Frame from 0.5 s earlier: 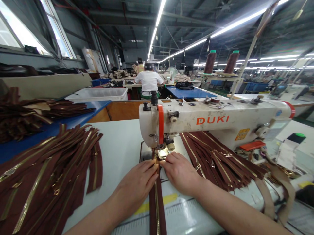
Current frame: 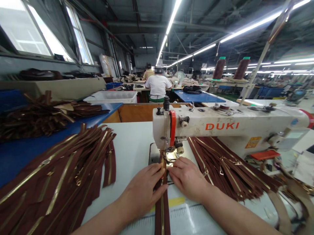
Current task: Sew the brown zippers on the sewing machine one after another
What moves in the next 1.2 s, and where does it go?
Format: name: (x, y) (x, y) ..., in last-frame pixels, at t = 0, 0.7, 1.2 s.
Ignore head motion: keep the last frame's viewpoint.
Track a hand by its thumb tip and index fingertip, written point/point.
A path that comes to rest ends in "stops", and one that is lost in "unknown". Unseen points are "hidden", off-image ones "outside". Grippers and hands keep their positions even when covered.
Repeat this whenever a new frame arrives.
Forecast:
brown zipper with gold teeth: (162, 202) (66, 140) hidden
left hand: (165, 187)/(166, 173) (79, 152)/(78, 146) (82, 163)/(86, 159)
right hand: (171, 173)/(170, 176) (170, 180)/(172, 189) (170, 178)/(172, 184)

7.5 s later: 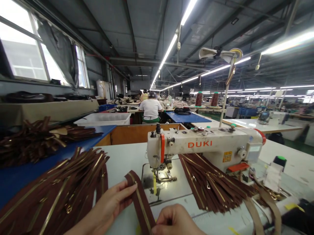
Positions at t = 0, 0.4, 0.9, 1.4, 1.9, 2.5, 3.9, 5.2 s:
brown zipper with gold teeth: (142, 206) (151, 202) (152, 204) (153, 194) (154, 193) (154, 194) (155, 191) (159, 189)
left hand: (141, 187)/(139, 185) (150, 170)/(148, 163) (152, 193)/(157, 183) (153, 185)/(156, 176) (153, 191)/(159, 183) (152, 192)/(159, 184) (154, 188)/(159, 184) (158, 193)/(161, 185)
right hand: (150, 234)/(156, 234) (153, 205)/(156, 207) (157, 204)/(158, 207) (158, 208)/(154, 206) (163, 197)/(160, 196) (159, 190)/(157, 192) (158, 171)/(158, 173) unknown

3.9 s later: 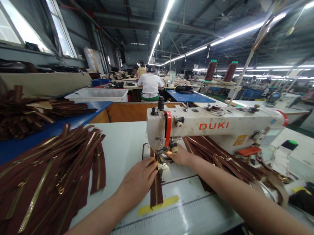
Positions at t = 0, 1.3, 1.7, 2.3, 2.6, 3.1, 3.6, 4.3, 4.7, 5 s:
left hand: (155, 169)/(160, 165) (159, 173)/(162, 165) (160, 172)/(163, 164) (160, 178)/(162, 167) (161, 186)/(162, 170) (162, 192)/(163, 172) (159, 186)/(162, 168) (161, 182)/(162, 167) stops

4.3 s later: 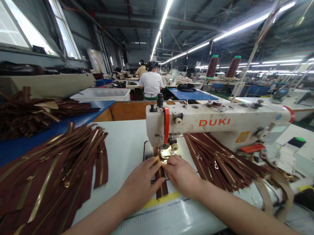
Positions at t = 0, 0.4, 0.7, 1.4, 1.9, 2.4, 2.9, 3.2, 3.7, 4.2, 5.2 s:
left hand: (162, 178)/(162, 164) (161, 178)/(163, 165) (161, 179)/(163, 165) (160, 202)/(166, 190) (161, 203)/(169, 195) (159, 208)/(169, 197) (160, 194)/(170, 191) (162, 195)/(170, 195) (162, 195)/(170, 193) (162, 195)/(170, 193) (157, 201)/(171, 193)
right hand: (164, 170)/(164, 172) (165, 172)/(164, 172) (165, 171)/(164, 173) (173, 196)/(168, 200) (172, 197)/(167, 202) (171, 198)/(164, 200) (170, 201)/(167, 198) (172, 201)/(169, 200) (174, 202)/(168, 201) (174, 201)/(167, 198) (166, 172)/(163, 174)

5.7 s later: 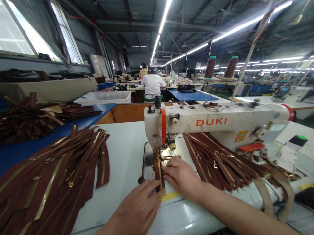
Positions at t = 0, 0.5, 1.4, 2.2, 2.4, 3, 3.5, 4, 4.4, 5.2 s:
brown zipper with gold teeth: (158, 166) (158, 167) (158, 155) (157, 155) (157, 153) (156, 151) (154, 152) (144, 169) (145, 168) (88, 211)
left hand: (156, 200)/(170, 191) (157, 201)/(169, 192) (158, 173)/(164, 168) (156, 174)/(159, 166) (155, 168)/(159, 162) (155, 162)/(159, 158) (153, 165)/(157, 162) (140, 179)/(156, 171) (151, 179)/(155, 180) (93, 204)/(88, 213)
right hand: (164, 175)/(163, 176) (163, 176)/(164, 177) (163, 165)/(163, 167) (164, 168)/(160, 168) (164, 166)/(161, 166) (165, 165)/(162, 165) (166, 165)/(162, 166) (166, 170)/(159, 171) (182, 189)/(176, 172) (149, 170)/(154, 177)

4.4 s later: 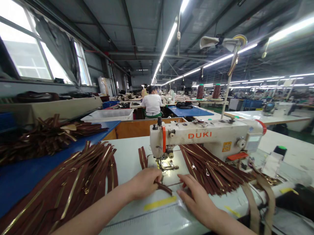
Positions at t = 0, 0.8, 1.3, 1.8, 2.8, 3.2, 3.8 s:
brown zipper with gold teeth: (150, 175) (105, 209) (114, 209) (118, 205) (118, 206) (119, 206) (125, 205)
left hand: (155, 184)/(158, 185) (109, 203)/(104, 212) (152, 187)/(159, 185) (155, 184)/(159, 187) (150, 189)/(161, 185) (149, 191)/(162, 185) (153, 189)/(163, 185)
right hand: (180, 191)/(175, 177) (153, 177)/(157, 183) (154, 176)/(155, 182) (167, 180)/(162, 180) (166, 178)/(165, 181) stops

